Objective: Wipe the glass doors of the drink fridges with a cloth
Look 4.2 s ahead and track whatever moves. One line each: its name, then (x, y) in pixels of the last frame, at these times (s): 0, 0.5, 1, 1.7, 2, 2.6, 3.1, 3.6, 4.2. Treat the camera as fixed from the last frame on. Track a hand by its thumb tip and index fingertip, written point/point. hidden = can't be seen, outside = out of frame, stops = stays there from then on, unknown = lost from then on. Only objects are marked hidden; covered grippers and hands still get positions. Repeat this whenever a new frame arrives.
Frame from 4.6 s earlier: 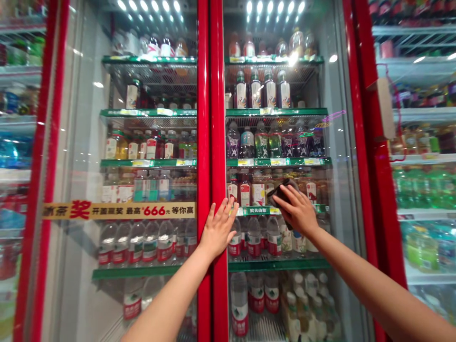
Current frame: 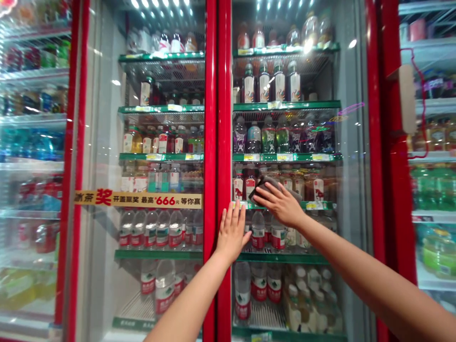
dark grey cloth: (265, 189) (288, 183) (316, 186) (329, 205) (360, 198) (377, 218) (378, 226) (377, 231) (364, 207)
left hand: (250, 232)/(245, 206) (260, 227)/(258, 204) (280, 227)/(277, 201) (299, 227)/(305, 196) stops
right hand: (269, 210)/(255, 201) (286, 204)/(276, 191) (306, 206)/(302, 189) (326, 216)/(315, 201) (343, 206)/(344, 189) (367, 217)/(372, 200) (369, 225)/(373, 209) (367, 229)/(373, 213) (347, 216)/(348, 199)

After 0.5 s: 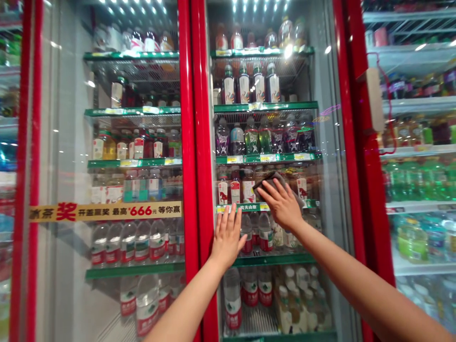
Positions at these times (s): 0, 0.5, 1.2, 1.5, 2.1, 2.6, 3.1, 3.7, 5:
dark grey cloth: (271, 185) (298, 187) (312, 205) (339, 197) (356, 214) (357, 222) (357, 227) (344, 205) (310, 222)
left hand: (245, 234)/(241, 210) (265, 231)/(260, 205) (284, 229)/(288, 198) (284, 230)/(287, 198) (284, 232)/(287, 197) (284, 232)/(287, 197) (284, 230)/(287, 197) (284, 231)/(288, 197) (263, 242)/(267, 209)
right hand: (270, 208)/(259, 195) (290, 208)/(284, 191) (310, 216)/(298, 202) (325, 205)/(325, 188) (347, 214)/(351, 197) (350, 222)/(352, 206) (348, 226)/(353, 211) (329, 214)/(329, 198) (310, 235)/(298, 219)

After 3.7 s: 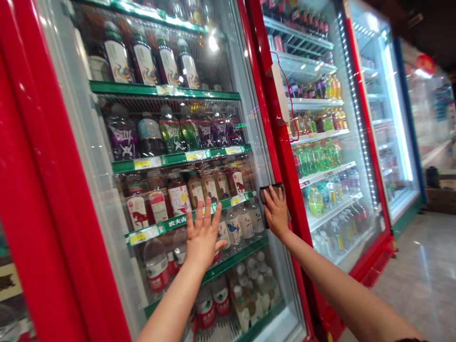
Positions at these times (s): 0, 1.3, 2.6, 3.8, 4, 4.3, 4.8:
dark grey cloth: (273, 197) (248, 223) (207, 219) (169, 276) (160, 252) (145, 289) (85, 226)
left hand: (225, 243)/(220, 204) (200, 269)/(197, 228) (179, 296)/(173, 245) outside/(93, 308) outside/(85, 313) outside/(94, 309) outside/(82, 328)
right hand: (264, 209)/(261, 194) (250, 237)/(236, 224) (203, 246)/(191, 228) (173, 295)/(137, 306) (155, 280)/(125, 273) (149, 309)/(118, 316) (98, 250)/(51, 250)

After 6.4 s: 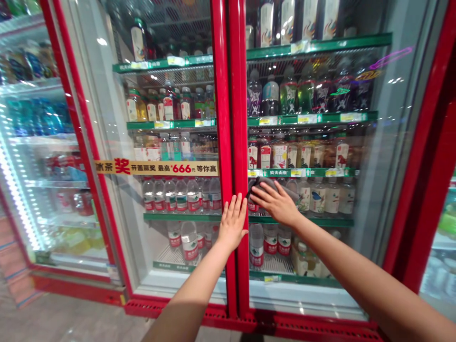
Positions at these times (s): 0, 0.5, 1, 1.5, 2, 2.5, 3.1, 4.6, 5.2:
dark grey cloth: (265, 193) (279, 187) (304, 182) (309, 184) (328, 187) (371, 189) (390, 215) (360, 225) (374, 213)
left hand: (247, 231)/(246, 199) (256, 226)/(258, 195) (270, 222)/(274, 191) (279, 219)/(284, 190) (292, 218)/(300, 189) (306, 221)/(322, 189) stops
right hand: (265, 208)/(251, 200) (280, 207)/(266, 197) (304, 203)/(291, 192) (311, 204)/(300, 191) (323, 206)/(316, 191) (358, 205)/(359, 185) (380, 220)/(384, 200) (359, 235)/(348, 219) (356, 222)/(357, 206)

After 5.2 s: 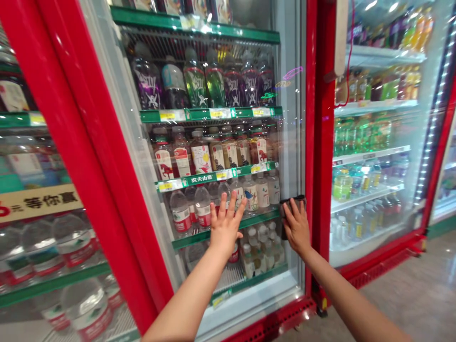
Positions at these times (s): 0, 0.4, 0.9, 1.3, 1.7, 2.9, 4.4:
dark grey cloth: (293, 209) (274, 225) (260, 233) (235, 238) (232, 217) (187, 255) (181, 257)
left hand: (239, 237)/(245, 199) (227, 244)/(235, 207) (207, 254)/(214, 216) (206, 257)/(213, 217) (186, 270)/(193, 234) (155, 302)/(140, 268) (174, 307)/(149, 299)
right hand: (282, 221)/(280, 206) (274, 239)/(258, 230) (261, 246)/(245, 238) (241, 255)/(222, 248) (234, 240)/(218, 227) (185, 272)/(166, 272) (177, 286)/(160, 280)

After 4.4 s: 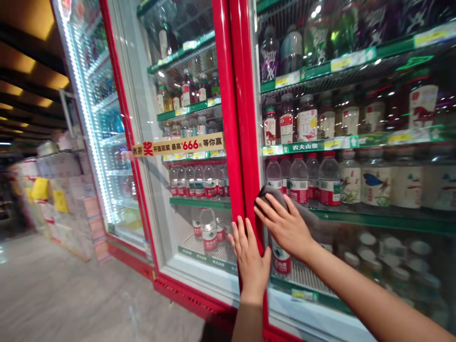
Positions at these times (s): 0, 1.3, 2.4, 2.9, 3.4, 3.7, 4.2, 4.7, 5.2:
dark grey cloth: (275, 202) (301, 213) outside outside outside outside outside outside outside
left hand: (263, 244)/(249, 219) (269, 242)/(263, 223) (318, 247)/(319, 226) (357, 263)/(359, 236) (385, 279)/(394, 246) (387, 279)/(408, 248) (390, 278)/(412, 248) (390, 279)/(411, 250) (377, 281)/(388, 252)
right hand: (269, 225)/(257, 212) (300, 239)/(285, 225) (404, 258)/(418, 237) (424, 274)/(427, 250) outside outside outside outside (441, 290)/(436, 264)

